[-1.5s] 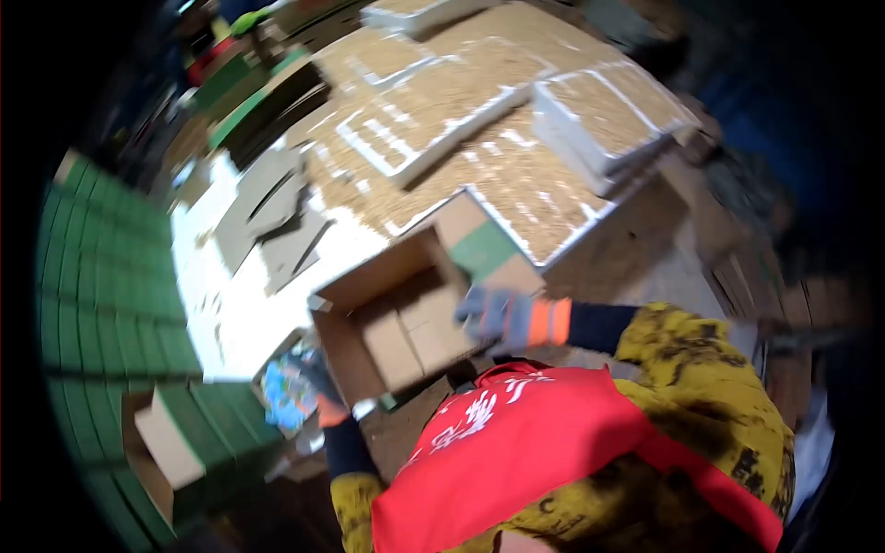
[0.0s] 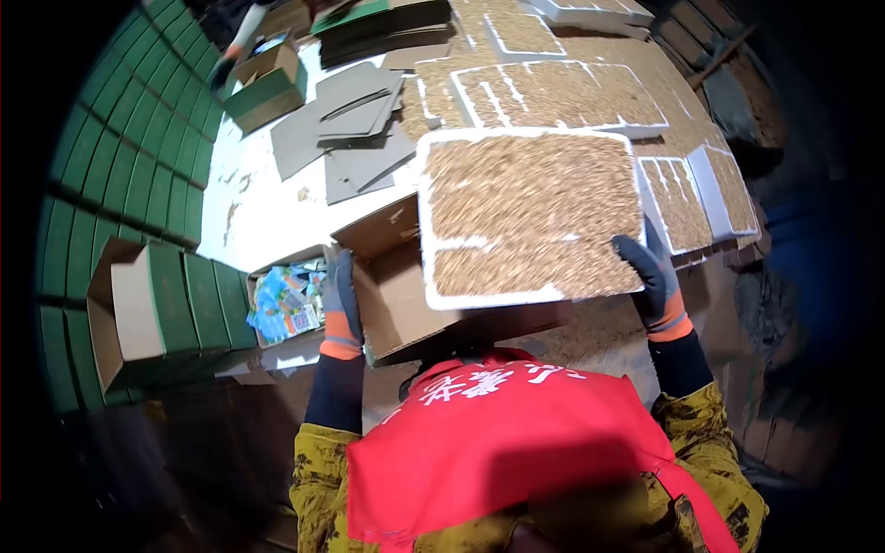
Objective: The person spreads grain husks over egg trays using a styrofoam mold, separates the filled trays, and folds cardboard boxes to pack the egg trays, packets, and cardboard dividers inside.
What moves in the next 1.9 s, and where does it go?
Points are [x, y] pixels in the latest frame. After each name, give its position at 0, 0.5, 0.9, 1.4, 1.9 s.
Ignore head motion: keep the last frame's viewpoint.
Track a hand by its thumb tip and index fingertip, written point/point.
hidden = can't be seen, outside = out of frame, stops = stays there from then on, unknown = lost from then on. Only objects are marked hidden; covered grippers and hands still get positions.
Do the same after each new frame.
open green cardboard box: [415, 288] [446, 278] stops
white foam egg tray with husks: [532, 217] [432, 268] [441, 274] stops
small printed packet: hidden hidden [294, 320] [280, 324] [374, 253]
gray cardboard divider sheet: [357, 100] [357, 100] [357, 100] [353, 113] [428, 76]
left hand: [350, 271]/[345, 252] [303, 295]/[307, 280] [291, 344]/[280, 320] [282, 326]/[276, 327] [331, 275]/[339, 249]
right hand: [623, 252]/[623, 214] [479, 262]/[489, 230] [424, 202]/[433, 202] [409, 160]/[382, 143] [489, 62]/[485, 63]

